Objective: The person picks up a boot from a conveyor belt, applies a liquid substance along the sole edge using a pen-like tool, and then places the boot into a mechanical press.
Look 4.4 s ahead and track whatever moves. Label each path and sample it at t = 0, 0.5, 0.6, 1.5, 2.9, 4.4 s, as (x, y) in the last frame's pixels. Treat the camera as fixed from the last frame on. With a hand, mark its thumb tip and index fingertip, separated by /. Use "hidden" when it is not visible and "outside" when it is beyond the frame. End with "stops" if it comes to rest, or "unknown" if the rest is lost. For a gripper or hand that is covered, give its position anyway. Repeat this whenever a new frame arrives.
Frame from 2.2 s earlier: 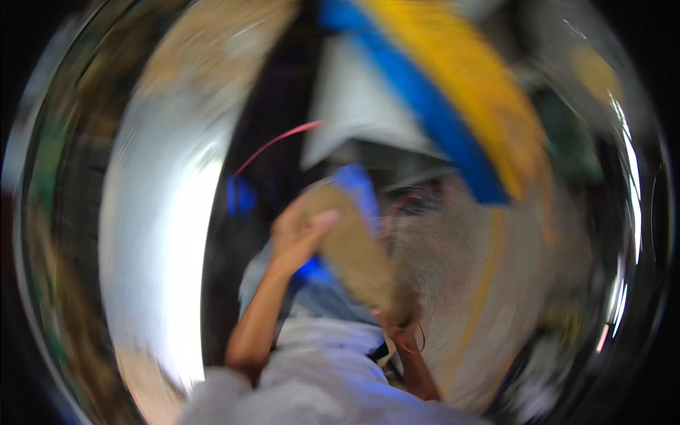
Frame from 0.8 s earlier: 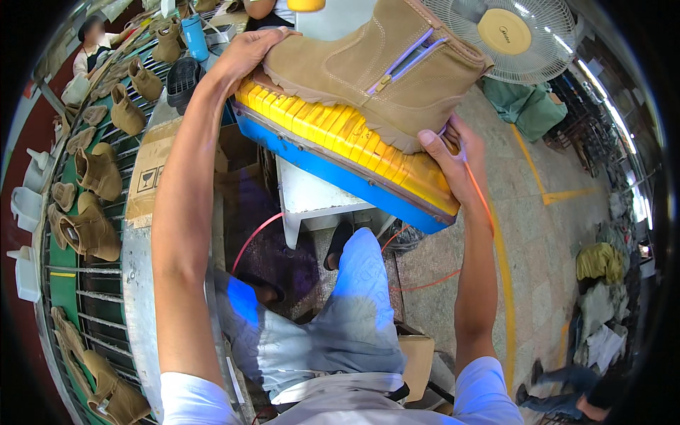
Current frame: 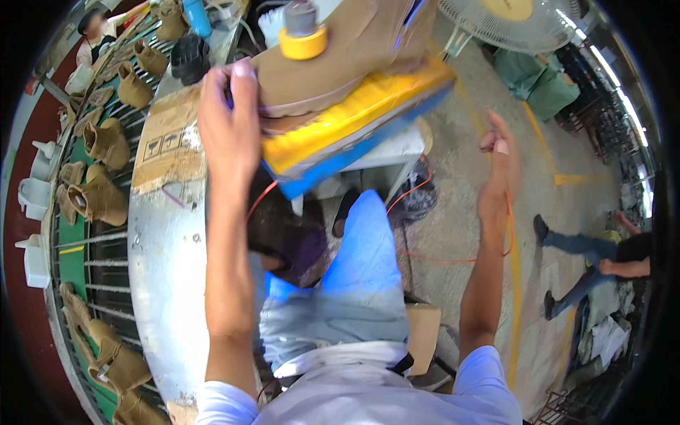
tan suede boot: (335, 53) (402, 99) (405, 94) (397, 106) (360, 25) (391, 46)
brown rubber sole: (324, 104) (390, 129) (393, 125) (381, 145) (332, 64) (373, 78)
pen tool with orange cord: (467, 158) (476, 226) (476, 224) (498, 220) (379, 98) (457, 115)
yellow and blue swivel platform: (356, 122) (376, 140) (379, 137) (379, 154) (347, 102) (363, 104)
left hand: (249, 69)/(248, 71) (457, 231)/(466, 198) (460, 230)/(470, 196) (427, 229)/(437, 212) (289, 118)/(222, 89) (410, 183)/(422, 160)
right hand: (494, 141)/(491, 117) (475, 218)/(459, 192) (473, 212)/(458, 189) (500, 207)/(474, 179) (371, 94)/(358, 70) (444, 100)/(429, 87)

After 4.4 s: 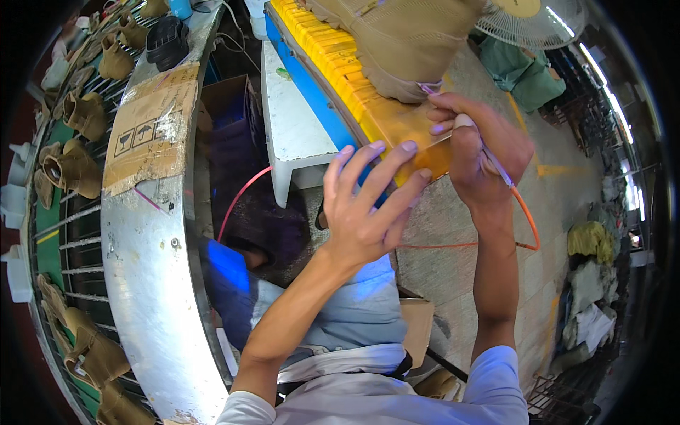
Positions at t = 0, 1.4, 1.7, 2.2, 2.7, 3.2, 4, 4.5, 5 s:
tan suede boot: (404, 42) (377, 6) (381, 5) (374, 6) (367, 17) outside outside (101, 326) (128, 316)
brown rubber sole: (377, 76) (376, 62) (371, 63) (361, 62) (359, 77) (386, 43) (349, 19) (316, 1) (293, 7)
pen tool with orange cord: (470, 136) (396, 93) (411, 95) (429, 101) (486, 132) (458, 133) hidden hidden hidden
yellow and blue swivel platform: (361, 101) (363, 87) (365, 86) (364, 85) (360, 95) (360, 63) (330, 66) stops
left hand: (405, 197)/(422, 176) (249, 77)/(243, 58) (244, 76)/(243, 57) (232, 67)/(238, 51) (233, 35)/(247, 29) (298, 111)/(268, 76) unknown
right hand: (457, 116)/(443, 99) (397, 86)/(384, 60) (413, 87)/(400, 63) (432, 97)/(424, 71) (486, 125)/(484, 101) (481, 100)/(451, 72) (407, 62)/(426, 34) (409, 61)/(425, 28) (430, 57)/(440, 32)

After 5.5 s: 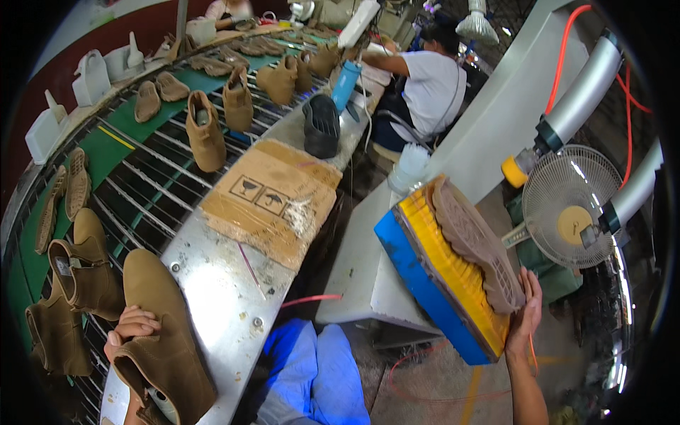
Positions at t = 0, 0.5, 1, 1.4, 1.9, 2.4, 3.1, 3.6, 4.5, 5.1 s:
tan suede boot: (161, 340) (162, 341) (147, 165) (141, 186) stops
brown rubber sole: (478, 244) (481, 256) (482, 256) (342, 319) (87, 137) (87, 137) (87, 137) (87, 137) (87, 137) hidden
brown rubber sole: hidden hidden hidden hidden hidden hidden hidden hidden (64, 373) (186, 373)
pen tool with orange cord: hidden hidden hidden (482, 302) (492, 350) (433, 399) (357, 398) (343, 383) (309, 409) (391, 369)
tan suede boot: (87, 268) (87, 268) (87, 268) (87, 268) (87, 268) (82, 253) (81, 306) stops
tan suede boot: (58, 335) (58, 335) (58, 335) (58, 335) (58, 335) (58, 335) (58, 335) (60, 312) (174, 176) (174, 176)
left hand: (110, 330)/(143, 332) (188, 374)/(161, 334) (164, 192)/(139, 167) (221, 298)/(248, 268) (39, 189)/(27, 177) (109, 258)/(96, 245) (100, 351)/(77, 335) (90, 333)/(70, 324) unknown
right hand: (529, 296)/(529, 275) (523, 300)/(526, 277) (503, 301)/(523, 272) (435, 375)/(464, 282) (463, 360)/(460, 335) (400, 382)/(397, 383) (323, 399)/(317, 396) (317, 387)/(311, 378) (272, 418)/(261, 409) outside

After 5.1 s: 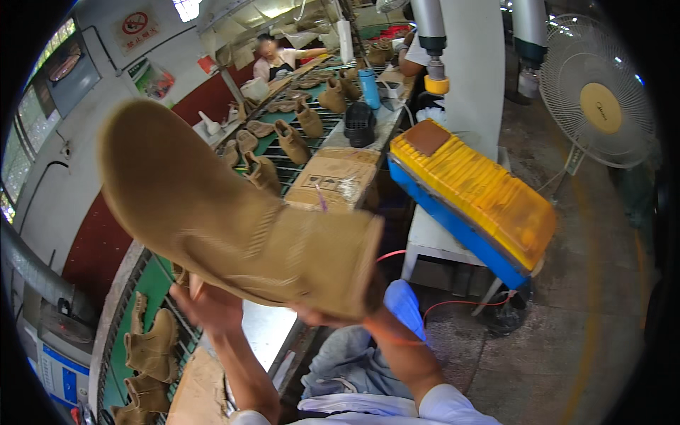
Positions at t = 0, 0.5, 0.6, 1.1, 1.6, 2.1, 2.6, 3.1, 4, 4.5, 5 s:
tan suede boot: (239, 223) (431, 296) (436, 313) (432, 329) (443, 335) (439, 335) (421, 351) (408, 348) (495, 147) (492, 154) (478, 155)
brown rubber sole: (270, 291) (372, 263) (377, 269) (398, 343) (410, 341) (407, 339) (392, 344) (371, 334) (470, 185) (467, 191) (461, 201)
pen tool with orange cord: (322, 202) (462, 299) (474, 308) hidden hidden hidden hidden hidden hidden hidden hidden
yellow and blue swivel platform: (473, 202) (473, 202) (473, 202) (473, 202) (473, 202) (473, 202) (473, 202) (473, 202) (473, 202) (473, 202) (466, 228)
left hand: (185, 286)/(207, 232) (379, 290)/(398, 284) (386, 294)/(403, 289) (387, 320)/(422, 315) (392, 316)/(422, 313) (411, 325)/(411, 310) (388, 323)/(390, 304) (373, 309)/(379, 296) (423, 108)/(433, 114) (420, 109)/(429, 114) (401, 142)/(407, 147)
right hand: (299, 311)/(299, 256) (441, 351)/(465, 325) (448, 360)/(472, 341) (445, 366)/(471, 346) (456, 376)/(480, 357) (456, 386)/(484, 364) (439, 411)/(458, 392) (430, 404)/(449, 384) (519, 206)/(534, 182) (520, 208)/(534, 187) (566, 228)/(576, 202)

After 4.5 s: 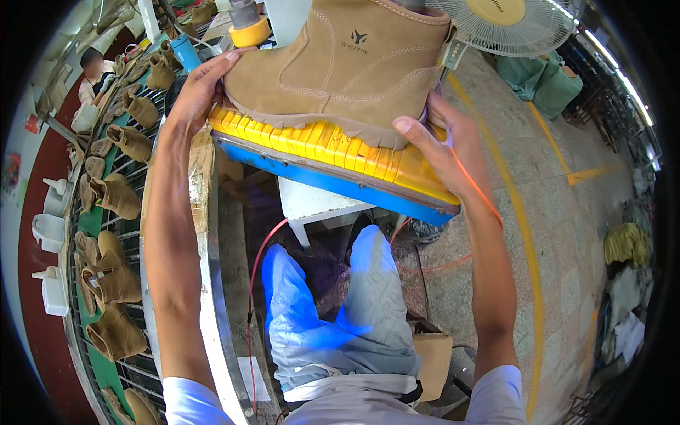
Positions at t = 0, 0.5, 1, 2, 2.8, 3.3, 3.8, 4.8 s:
tan suede boot: (340, 69) (319, 78) (383, 181) (390, 176) (293, 154) (319, 87) (329, 77) (358, 88)
brown rubber sole: (319, 123) (315, 137) (376, 206) (378, 211) (294, 196) (306, 134) (314, 117) (358, 146)
pen tool with orange cord: hidden hidden (468, 311) (469, 314) (344, 258) (373, 161) (400, 150) (447, 185)
yellow and blue swivel platform: (335, 165) (332, 167) (366, 201) (365, 202) (318, 199) (336, 160) (335, 149) (358, 163)
left hand: (234, 53)/(250, 52) (216, 102)/(228, 103) (410, 285)/(420, 268) (414, 290)/(422, 280) (254, 255)/(255, 247) (270, 178)/(196, 154) (280, 167)/(196, 125) (372, 246)/(381, 221)
right hand: (396, 122)/(406, 91) (467, 130)/(469, 96) (480, 324)/(467, 283) (489, 307)/(456, 270) (335, 247)/(316, 229) (360, 151)/(342, 138) (394, 145)/(373, 129) (433, 166)/(417, 157)

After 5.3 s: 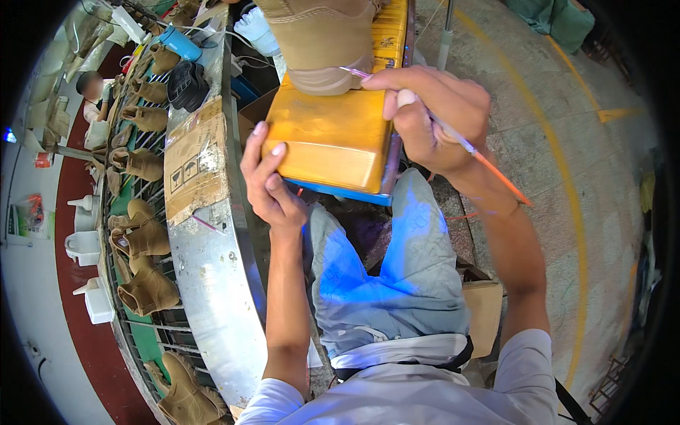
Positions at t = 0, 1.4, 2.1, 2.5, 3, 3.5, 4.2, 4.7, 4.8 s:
tan suede boot: (324, 37) (365, 24) (344, 7) (322, 0) outside (148, 321) (152, 349) stops
brown rubber sole: (327, 82) (367, 33) (377, 51) (333, 70) (335, 30) (336, 6) (205, 290) (100, 301) (109, 325)
pen tool with orange cord: (414, 106) (420, 63) (577, 100) hidden hidden hidden (248, 190) (270, 171) (290, 161)
yellow and blue swivel platform: (335, 117) (368, 82) (369, 83) (352, 70) (297, 85) stops
left hand: (271, 174)/(280, 143) (220, 104)/(234, 83) (221, 83)/(239, 68) (321, 171)/(319, 145) outside (101, 338)/(109, 322) (177, 335)/(180, 318) (115, 352)/(106, 339) (117, 359)/(109, 350)
right hand: (400, 95)/(377, 82) (415, 56)/(398, 40) (558, 78)/(543, 52) (388, 75)/(400, 35) (380, 39)/(386, 5) (401, 21)/outside (284, 289)/(226, 206) (268, 224)/(243, 175) (282, 207)/(257, 169)

